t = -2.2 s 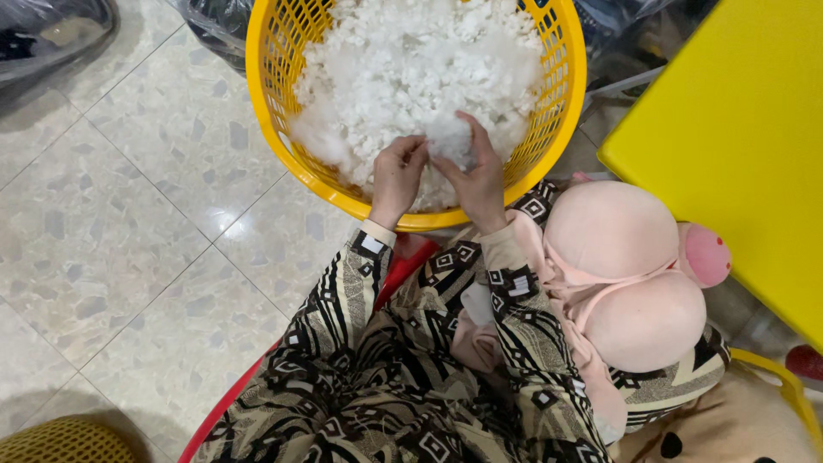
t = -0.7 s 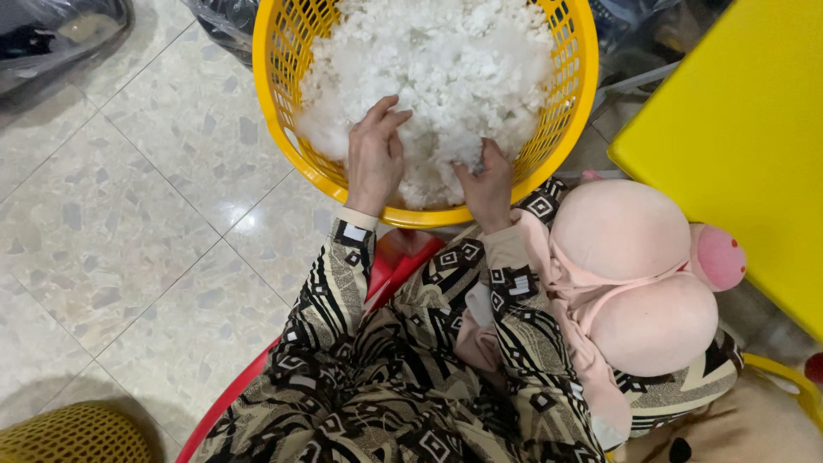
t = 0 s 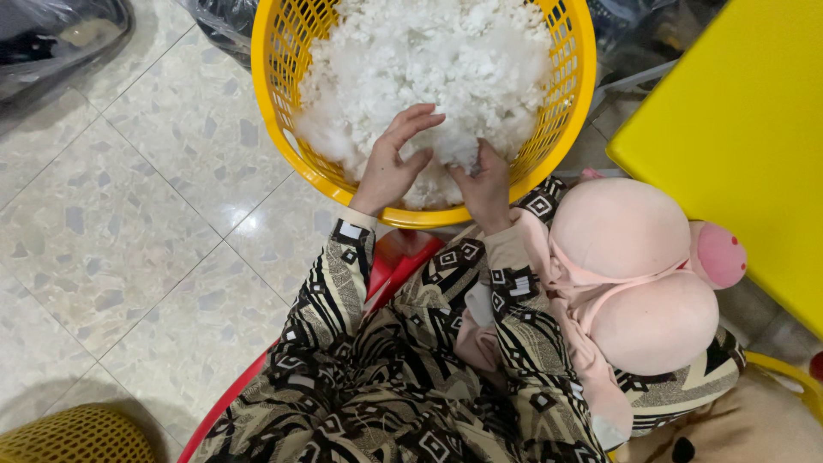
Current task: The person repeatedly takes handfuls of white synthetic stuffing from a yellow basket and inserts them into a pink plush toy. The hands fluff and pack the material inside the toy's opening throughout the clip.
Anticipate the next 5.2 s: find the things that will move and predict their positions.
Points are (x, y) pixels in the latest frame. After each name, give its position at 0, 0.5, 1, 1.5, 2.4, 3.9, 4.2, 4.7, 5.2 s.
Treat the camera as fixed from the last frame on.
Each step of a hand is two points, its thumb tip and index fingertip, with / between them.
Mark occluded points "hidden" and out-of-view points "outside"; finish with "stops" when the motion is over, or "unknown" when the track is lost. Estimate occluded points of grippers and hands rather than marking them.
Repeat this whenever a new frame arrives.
clump of white stuffing: (458, 149) (443, 165) (449, 154) (438, 131) (416, 143) (435, 151) stops
left hand: (428, 156)/(445, 118) (388, 121)/(389, 112) (407, 129)/(378, 78) (437, 166)/(431, 104) (428, 154)/(422, 129) (440, 194)/(429, 127) (444, 174)/(427, 130) (443, 162)/(442, 154) (448, 165)/(437, 141)
right hand: (450, 164)/(455, 141) (440, 170)/(439, 155) (441, 154)/(450, 140) (454, 150)/(459, 120) (459, 81)/(508, 10) (469, 121)/(501, 48) (446, 135)/(468, 72) (446, 141)/(441, 133) (537, 6)/outside

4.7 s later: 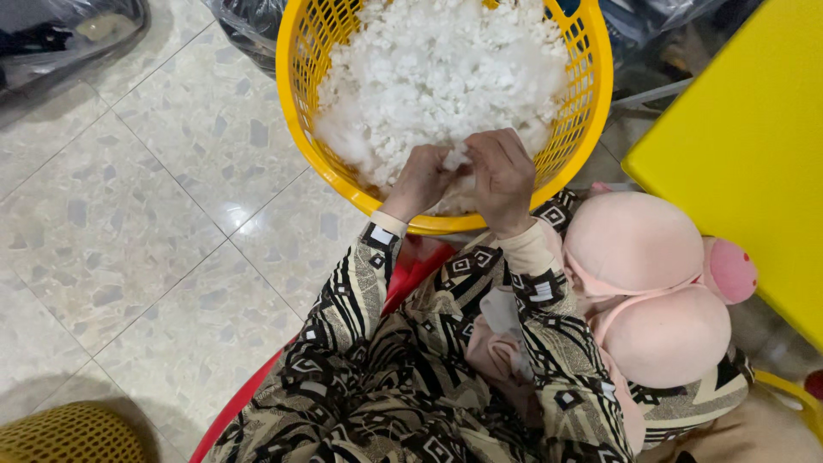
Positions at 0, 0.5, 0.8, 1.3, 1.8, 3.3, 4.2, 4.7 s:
clump of white stuffing: (455, 158) (454, 162) (435, 138) (472, 149) (489, 160) (479, 172) (468, 152) (464, 152)
left hand: (464, 170)/(463, 162) (469, 173)/(459, 149) (448, 134)/(457, 123) (470, 159)/(467, 130) (405, 125)/(408, 126) (421, 124)/(403, 70) (459, 139)/(458, 127) (451, 141)/(457, 131)
right hand: (475, 150)/(471, 142) (579, 25)/(585, 5) (480, 141)/(497, 96) (473, 163)/(479, 134) (489, 168)/(487, 146) (477, 180)/(487, 151) (472, 156)/(476, 138) (467, 154)/(469, 143)

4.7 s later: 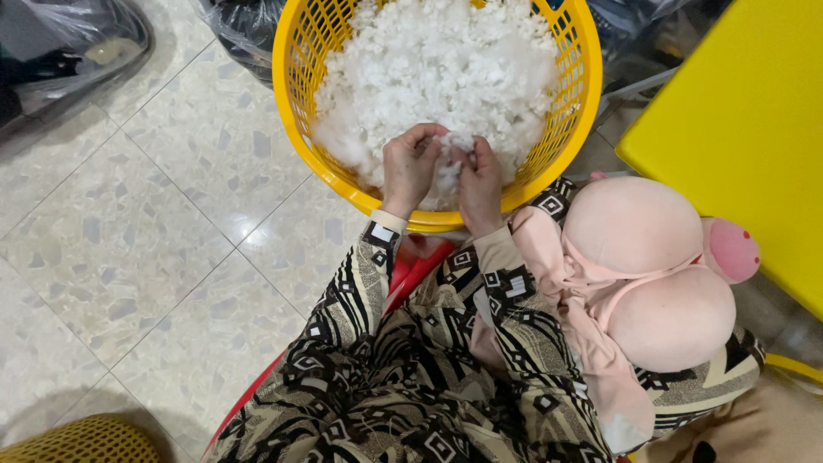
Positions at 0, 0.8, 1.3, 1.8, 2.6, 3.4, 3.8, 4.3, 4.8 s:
pink plush pig toy: (625, 287) (625, 287) (625, 287) (625, 287) (625, 287) (625, 287) (649, 306) (636, 309) (646, 310)
clump of white stuffing: (453, 149) (479, 153) (474, 152) (432, 157) (372, 76) hidden hidden hidden hidden
left hand: (438, 139)/(443, 129) (399, 126)/(375, 85) (462, 163)/(465, 157) (449, 155)/(445, 147) (366, 88)/(364, 69) (406, 108)/(387, 62) (566, 251)/(577, 240) (576, 348)/(603, 337) (575, 333)/(599, 324)
right hand: (456, 151)/(457, 140) (470, 147)/(472, 143) (491, 146)/(499, 140) (507, 81)/(549, 26) (483, 153)/(483, 150) (531, 167)/(543, 114) (577, 325)/(579, 313) (628, 359)/(633, 336) (633, 377)/(645, 335)

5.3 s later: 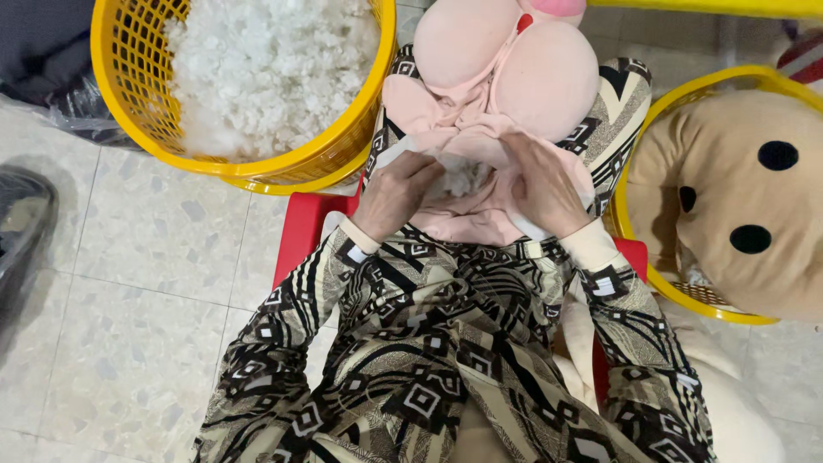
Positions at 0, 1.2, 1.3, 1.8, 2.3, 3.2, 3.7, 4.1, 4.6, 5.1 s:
pink plush pig toy: (489, 111) (468, 119) (467, 119) (468, 112) outside stops
clump of white stuffing: (460, 175) (452, 162) (451, 160) (395, 100) (322, 17) outside (195, 33) (197, 31) (197, 31) (213, 41)
left hand: (423, 185)/(439, 165) (448, 179)/(464, 144) (454, 174)/(455, 149) (380, 83)/(375, 66) (281, 11)/outside outside (136, 15)/(134, 13) (129, 11)/(151, 11) (146, 15)/(159, 18) (143, 20)/(174, 6)
right hand: (523, 181)/(505, 135) (451, 182)/(451, 159) (449, 175)/(449, 148) (429, 200)/(443, 160) (399, 71)/(400, 4) outside (279, 7)/outside (212, 29)/outside (201, 26)/(177, 13) outside

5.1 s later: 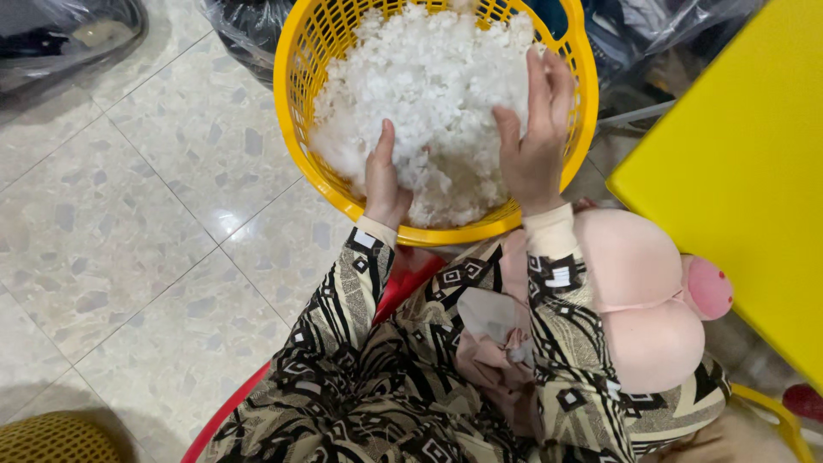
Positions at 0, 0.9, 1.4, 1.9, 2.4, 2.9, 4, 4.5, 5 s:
clump of white stuffing: (417, 165) (508, 148) (537, 159) (498, 162) (474, 166) (480, 176) (459, 169) (471, 172) (458, 153)
left hand: (386, 124)/(410, 118) (443, 151)/(441, 117) (372, 115)/(335, 85) (473, 176)/(467, 136) (456, 166)/(459, 148) (429, 148)/(433, 136) (441, 158)/(456, 141) (376, 124)/(348, 75) (476, 181)/(454, 120)
right hand: (498, 109)/(528, 60) (494, 156)/(506, 127) (520, 161)/(523, 147) (518, 158)/(500, 139) (456, 187)/(490, 134) (459, 173)/(472, 166) (462, 183)/(458, 170) (461, 173)/(464, 170) (514, 176)/(474, 142)

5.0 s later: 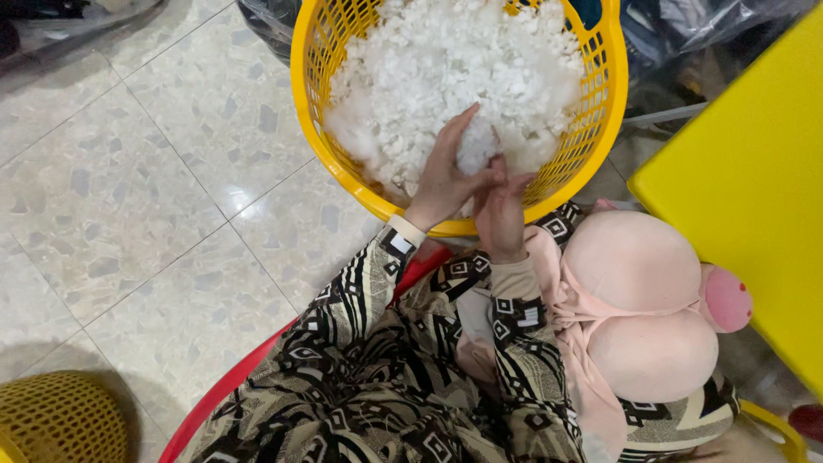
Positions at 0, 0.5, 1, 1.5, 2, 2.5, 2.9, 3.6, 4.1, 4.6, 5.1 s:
clump of white stuffing: (476, 145) (472, 160) (474, 176) (458, 153) (460, 159) (444, 147) (455, 142) (447, 147) (481, 140) (489, 169) (487, 166)
left hand: (492, 176)/(474, 111) (480, 174)/(481, 143) (478, 186)/(474, 163) (480, 166)/(467, 141) (481, 171)/(474, 160) (467, 149)/(465, 142) (468, 144)/(472, 138) (469, 148)/(464, 149) (476, 141)/(474, 105) (438, 123)/(437, 118) (447, 167)/(479, 118)
right hand: (532, 172)/(492, 135) (485, 167)/(497, 145) (615, 118)/(618, 125) (512, 130)/(524, 83) (547, 121)/(547, 115) (504, 120)/(533, 70) (487, 155)/(494, 118) (533, 92)/(583, 28) (481, 159)/(496, 127) (479, 166)/(488, 152) (471, 170)/(499, 133)

